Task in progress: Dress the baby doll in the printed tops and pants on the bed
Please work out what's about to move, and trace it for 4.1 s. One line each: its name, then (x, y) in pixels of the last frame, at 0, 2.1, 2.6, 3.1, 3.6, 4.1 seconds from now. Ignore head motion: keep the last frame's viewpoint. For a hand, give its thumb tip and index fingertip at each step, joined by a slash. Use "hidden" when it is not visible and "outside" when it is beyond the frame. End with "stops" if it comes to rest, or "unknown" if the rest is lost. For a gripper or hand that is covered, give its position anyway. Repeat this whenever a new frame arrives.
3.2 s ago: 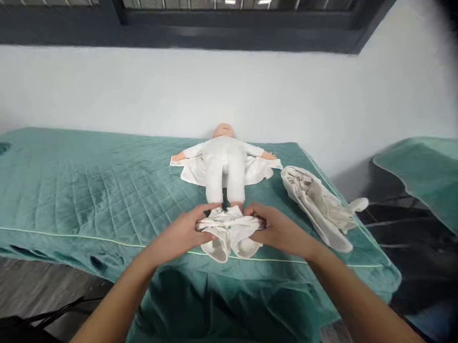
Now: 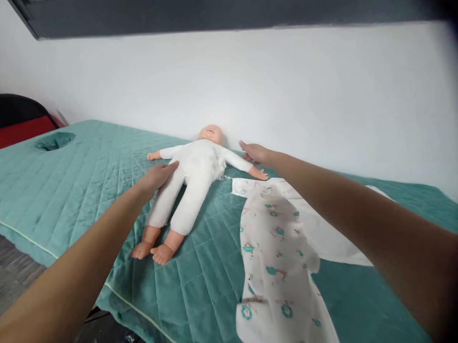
white pants with teal print: (278, 267) outside hidden hidden hidden hidden
white baby top: (326, 229) (39, 330) hidden hidden hidden hidden
left hand: (179, 163)/(176, 171) outside unknown
right hand: (238, 140)/(241, 156) outside outside outside outside (378, 248)/(376, 227)

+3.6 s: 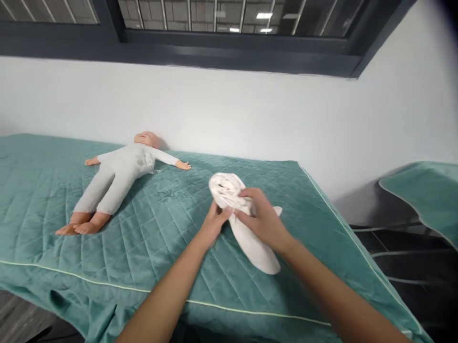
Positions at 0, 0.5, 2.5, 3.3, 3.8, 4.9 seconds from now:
cream printed baby top: (240, 214) (221, 216) (217, 203) (236, 172) (230, 208) (226, 201)
cream printed baby pants: hidden hidden (333, 252) (323, 242) stops
left hand: (231, 204)/(229, 190) (214, 198)/(218, 191) (215, 171)/(209, 173) (196, 149)/(205, 145) (186, 163)/(180, 162) (211, 180)/(204, 168)
right hand: (240, 208)/(242, 195) (220, 188)/(224, 178) (304, 226)/(308, 214) (278, 158)/(269, 155) (289, 171)/(280, 165) (233, 184)/(246, 171)

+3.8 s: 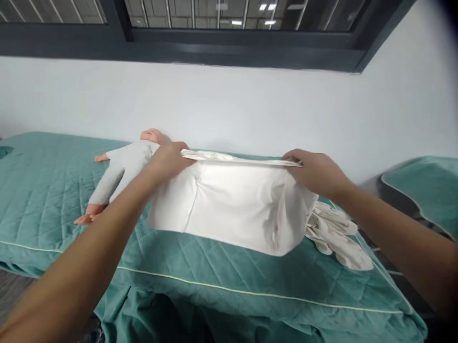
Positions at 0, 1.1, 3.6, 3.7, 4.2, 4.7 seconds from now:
baby doll: (135, 159) (135, 159) (150, 137) (165, 136) (238, 174) (232, 175)
cream printed baby top: (235, 200) (230, 195) (262, 198) stops
left hand: (193, 157)/(188, 157) (216, 175)/(209, 164) (133, 138)/(146, 146) (148, 140)/(161, 148) (227, 173)/(231, 177) (211, 172)/(216, 176)
right hand: (291, 165)/(282, 159) (237, 178)/(250, 167) (162, 109)/(173, 112) (175, 109)/(188, 111) (244, 146)/(252, 145) (239, 142)/(254, 140)

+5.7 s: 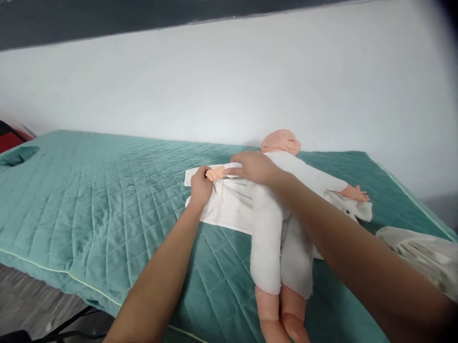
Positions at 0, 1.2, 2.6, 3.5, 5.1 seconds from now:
baby doll: (285, 195) (288, 185) (288, 193) stops
cream printed baby top: (233, 202) (231, 202) (238, 199) (245, 188) (248, 191)
left hand: (210, 174)/(213, 174) (214, 176)/(209, 175) (243, 157)/(243, 165) (307, 200)/(308, 196) (272, 148)/(274, 150)
right hand: (226, 169)/(232, 165) (224, 170)/(232, 163) (314, 168)/(307, 165) (289, 177)/(285, 163) (287, 174)/(284, 163)

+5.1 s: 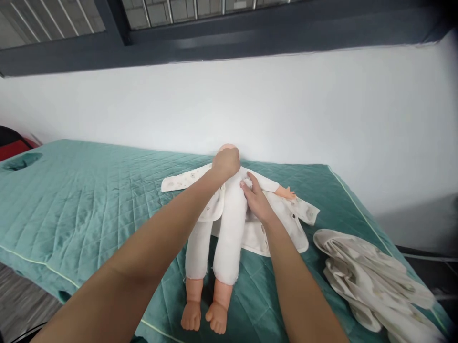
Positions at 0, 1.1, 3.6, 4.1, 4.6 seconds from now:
baby doll: (228, 195) (221, 195) (221, 198) (215, 198) (215, 198)
cream printed baby top: (218, 195) (251, 218) (241, 199) (221, 197) (214, 193)
left hand: (234, 159)/(238, 160) (256, 183)/(266, 178) (249, 175)/(254, 175) (216, 159)/(220, 160) (186, 216)/(191, 211)
right hand: (242, 180)/(247, 172) (240, 202)/(235, 191) (244, 183)/(246, 173) (240, 188)/(236, 185) (221, 202)/(221, 186)

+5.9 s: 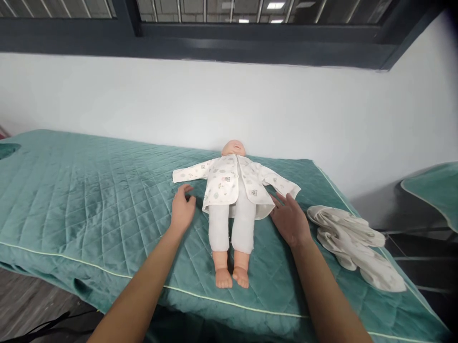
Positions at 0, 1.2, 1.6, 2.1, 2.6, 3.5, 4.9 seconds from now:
left hand: (191, 197)/(190, 185) (180, 176)/(169, 165) (177, 177)/(176, 168) (184, 188)/(187, 178) (203, 212)/(205, 203) (203, 211)/(203, 215) unknown
right hand: (287, 192)/(275, 193) (301, 184)/(308, 178) (267, 193)/(269, 183) (254, 208)/(254, 194) (249, 205)/(241, 194) (264, 218)/(264, 205) (260, 169)/(252, 168)

